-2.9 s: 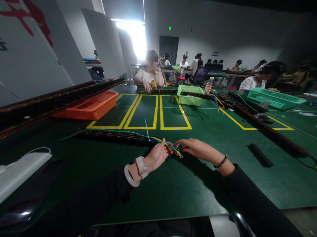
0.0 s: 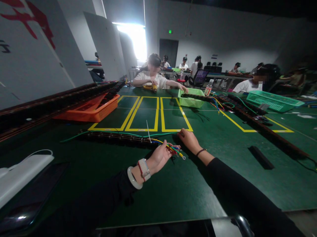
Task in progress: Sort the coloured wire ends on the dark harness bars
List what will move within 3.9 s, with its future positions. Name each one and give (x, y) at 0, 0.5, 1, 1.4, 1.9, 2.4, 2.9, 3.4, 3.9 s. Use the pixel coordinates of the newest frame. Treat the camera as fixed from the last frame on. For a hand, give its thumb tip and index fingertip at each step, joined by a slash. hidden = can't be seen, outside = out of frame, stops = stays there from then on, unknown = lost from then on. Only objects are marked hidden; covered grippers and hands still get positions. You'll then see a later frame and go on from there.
right hand: (179, 134)/(179, 134) (177, 134)/(179, 132) (178, 149)/(175, 145) (180, 155)/(172, 155) (180, 144)/(176, 142) (179, 146)/(174, 143) (180, 144)/(175, 143) (181, 154)/(175, 152) (181, 144)/(177, 143)

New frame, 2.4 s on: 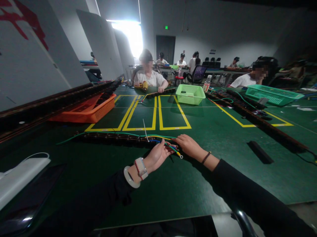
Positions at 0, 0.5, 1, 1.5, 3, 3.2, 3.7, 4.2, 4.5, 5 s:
left hand: (166, 140)/(169, 143) (165, 140)/(169, 143) (166, 138)/(172, 141) (165, 139)/(170, 144) (171, 142)/(174, 151) (171, 142)/(174, 151) (171, 142)/(173, 151) (172, 142)/(173, 152) (172, 143)/(174, 152) (165, 138)/(171, 141)
right hand: (177, 144)/(172, 141) (178, 142)/(173, 141) (179, 152)/(173, 150) (178, 142)/(175, 141) (176, 147)/(172, 146) (175, 149)/(173, 150) (177, 140)/(174, 140) (163, 142)/(162, 135) (161, 142)/(168, 142) (165, 140)/(168, 142)

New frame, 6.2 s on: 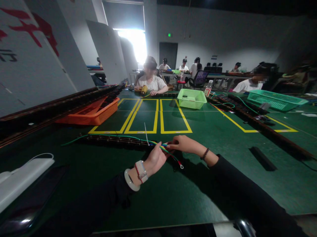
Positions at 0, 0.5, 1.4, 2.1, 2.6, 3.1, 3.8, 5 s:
left hand: (163, 140)/(168, 139) (163, 140)/(169, 139) (165, 143)/(166, 145) (164, 140)/(171, 142) (164, 139)/(173, 142) (163, 139)/(167, 144) (164, 142)/(167, 146) (164, 141)/(169, 145)
right hand: (167, 147)/(174, 147) (167, 152)/(165, 155) (167, 149)/(168, 145) (178, 153)/(175, 148) (172, 163)/(168, 157) (175, 150)/(172, 148) (177, 133)/(176, 130) (174, 158)/(168, 153)

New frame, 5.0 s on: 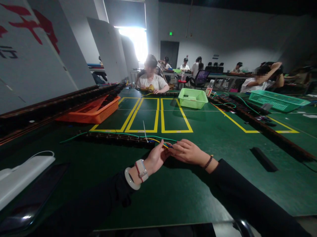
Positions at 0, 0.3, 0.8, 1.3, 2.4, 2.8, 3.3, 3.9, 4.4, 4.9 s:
left hand: (164, 141)/(170, 144) (165, 140)/(170, 145) (165, 142)/(169, 146) (165, 142)/(169, 146) (167, 142)/(173, 144) (166, 142)/(170, 148) (165, 140)/(170, 147) (171, 144)/(176, 144) (171, 144)/(177, 154) (173, 145)/(178, 154)
right hand: (174, 157)/(169, 152) (174, 150)/(169, 149) (177, 142)/(171, 141) (175, 148)/(170, 145) (181, 145)/(176, 142) (177, 147)/(177, 147) (176, 157)/(171, 147) (176, 146)/(171, 145) (175, 150)/(176, 155) (172, 146)/(171, 136)

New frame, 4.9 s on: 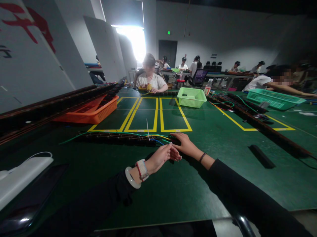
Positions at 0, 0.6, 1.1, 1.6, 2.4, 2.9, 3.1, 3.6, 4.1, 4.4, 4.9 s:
left hand: (172, 143)/(178, 153) (173, 145)/(178, 146) unknown
right hand: (171, 145)/(170, 135) (170, 144)/(169, 141) (169, 143)/(167, 145) (168, 142)/(168, 141) (168, 144)/(167, 142) (168, 144)/(168, 148) (168, 148)/(167, 150) (171, 147)/(168, 144) (170, 150)/(166, 144) (176, 153)/(167, 149) (172, 156)/(169, 155)

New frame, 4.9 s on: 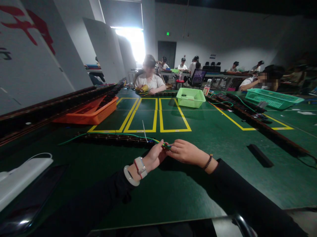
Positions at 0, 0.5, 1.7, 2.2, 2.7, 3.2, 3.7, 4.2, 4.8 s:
right hand: (172, 156)/(168, 155) (173, 148)/(168, 147) (174, 140)/(172, 136) (174, 145)/(171, 140) (173, 156)/(167, 155) (174, 146)/(168, 143) (176, 142)/(169, 138) (175, 148)/(166, 145) (172, 163)/(168, 157)

